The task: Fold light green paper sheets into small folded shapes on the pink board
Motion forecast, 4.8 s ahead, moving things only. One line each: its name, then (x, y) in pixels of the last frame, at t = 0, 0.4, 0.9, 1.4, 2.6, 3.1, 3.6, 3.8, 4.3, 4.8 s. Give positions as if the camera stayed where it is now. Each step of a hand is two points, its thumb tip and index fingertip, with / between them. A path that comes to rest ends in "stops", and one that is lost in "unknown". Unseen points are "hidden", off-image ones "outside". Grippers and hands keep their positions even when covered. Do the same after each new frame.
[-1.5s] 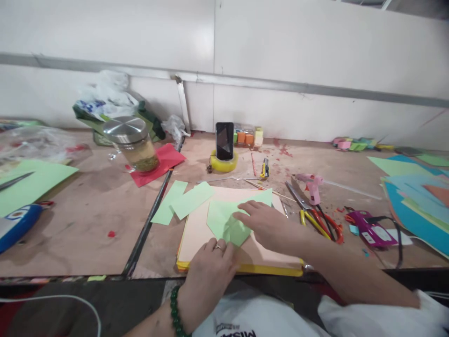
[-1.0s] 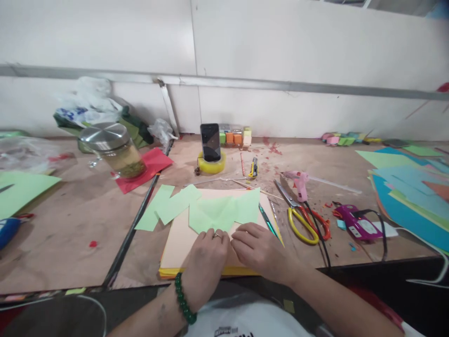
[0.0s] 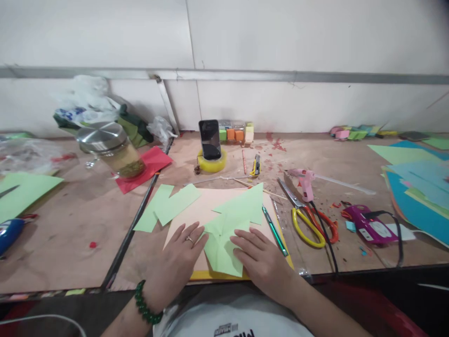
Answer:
light green origami paper: (226, 242) (220, 240) (216, 237) (215, 234) (216, 236) (217, 236) (219, 237) (219, 236) (220, 235) (226, 237)
left hand: (192, 245)/(209, 241) (201, 273)/(215, 263) (200, 273)/(211, 267) (199, 270)/(215, 259) (201, 272)/(216, 261) (201, 272)/(213, 264) (200, 277)/(210, 267) (201, 276)/(210, 268) (213, 264)/(215, 258) (202, 255)/(215, 256)
right hand: (245, 250)/(234, 256) (233, 264)/(225, 270) (223, 245)/(226, 252) (223, 242)/(226, 250) (221, 251)/(222, 239) (241, 249)/(232, 229) (234, 247)/(233, 236) (230, 253)/(230, 238) (251, 250)/(234, 242) (247, 256)/(238, 234)

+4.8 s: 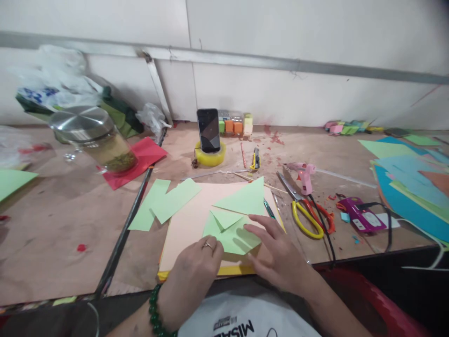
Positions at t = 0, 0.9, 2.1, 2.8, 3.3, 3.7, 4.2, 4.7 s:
light green origami paper: (230, 233) (216, 230) (214, 230) (215, 229) stops
left hand: (206, 252)/(220, 252) (200, 263)/(218, 259) (202, 263)/(217, 259) (201, 264)/(219, 257) (201, 266)/(220, 258) (202, 265)/(221, 260) (208, 265)/(224, 250) (206, 263)/(224, 252)
right hand: (252, 251)/(244, 230) (237, 240)/(233, 245) (225, 233)/(228, 235) (232, 239)/(224, 220) (233, 230)/(228, 228) (234, 228)/(231, 232) (232, 228)/(234, 234) (235, 229)/(229, 224)

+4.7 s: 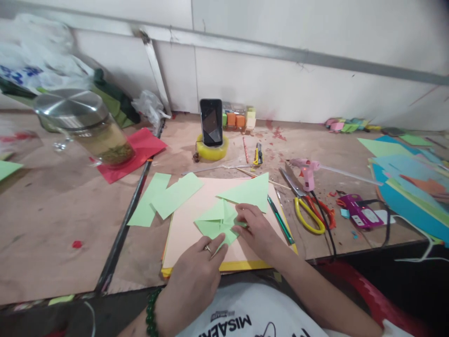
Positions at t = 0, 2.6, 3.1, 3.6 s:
right hand: (238, 225)/(233, 220) (243, 235)/(231, 208) (244, 232)/(231, 207) (230, 235)/(232, 207)

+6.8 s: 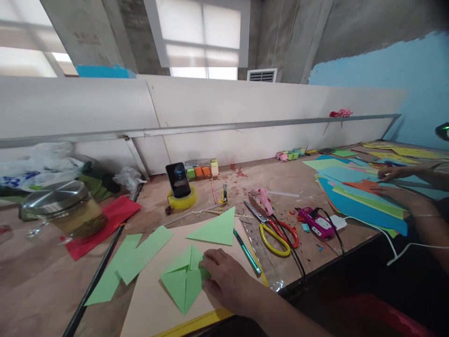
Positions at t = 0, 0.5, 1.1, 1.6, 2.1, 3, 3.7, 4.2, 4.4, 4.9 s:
light green origami paper: (186, 277) (187, 277) (184, 275) (186, 270) (189, 270) (183, 263) (175, 256) (179, 251) (181, 254) (177, 263)
right hand: (206, 283)/(200, 274) (210, 280)/(198, 272) (208, 291)/(194, 276) (214, 285)/(200, 286) (212, 282)/(204, 284) (204, 269)/(197, 274) (186, 266)/(182, 269) (187, 270)/(192, 247) (187, 262)/(190, 269) (185, 273)/(189, 279)

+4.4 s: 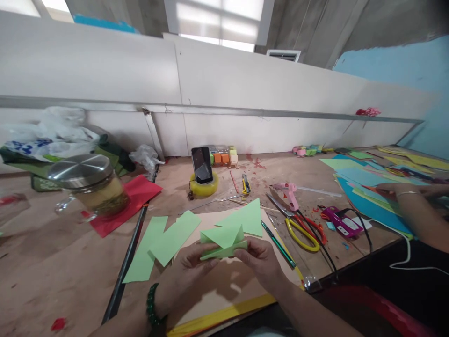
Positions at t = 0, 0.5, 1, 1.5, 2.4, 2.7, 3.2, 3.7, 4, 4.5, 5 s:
light green origami paper: (223, 242) (220, 251) (223, 252) (223, 252) (224, 251) stops
left hand: (221, 259)/(226, 249) (210, 242)/(219, 246) (211, 245)/(222, 258) (220, 254)/(220, 261) (222, 253)/(221, 258) (220, 251)/(219, 261) (223, 254)/(220, 263) (221, 250)/(220, 258) (221, 251)/(220, 261) stops
right hand: (234, 251)/(232, 257) (230, 261)/(231, 267) (231, 254)/(239, 258) (234, 250)/(239, 225) (231, 254)/(229, 242) (232, 253)/(228, 242) (232, 256)/(229, 248) stops

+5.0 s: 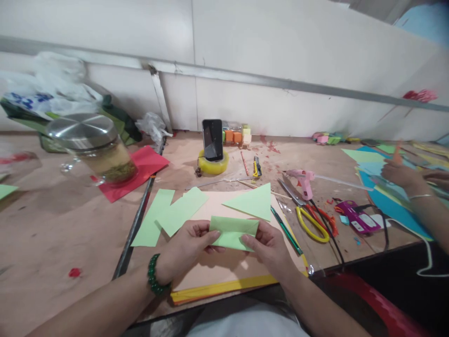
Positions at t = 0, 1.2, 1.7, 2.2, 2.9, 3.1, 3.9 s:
light green origami paper: (234, 233) (230, 237) (229, 237) (229, 244) (232, 247) (232, 247) (230, 250)
left hand: (228, 233)/(227, 237) (226, 236)/(219, 241) (225, 237)/(216, 239) (221, 252)/(229, 251) (221, 251)/(235, 260) (222, 255)/(234, 260) (224, 253)/(223, 269)
right hand: (241, 237)/(238, 229) (246, 248)/(238, 247) (246, 246)/(238, 247) (225, 249)/(227, 255) (231, 252)/(230, 255) (230, 252)/(231, 255) (232, 247)/(230, 248)

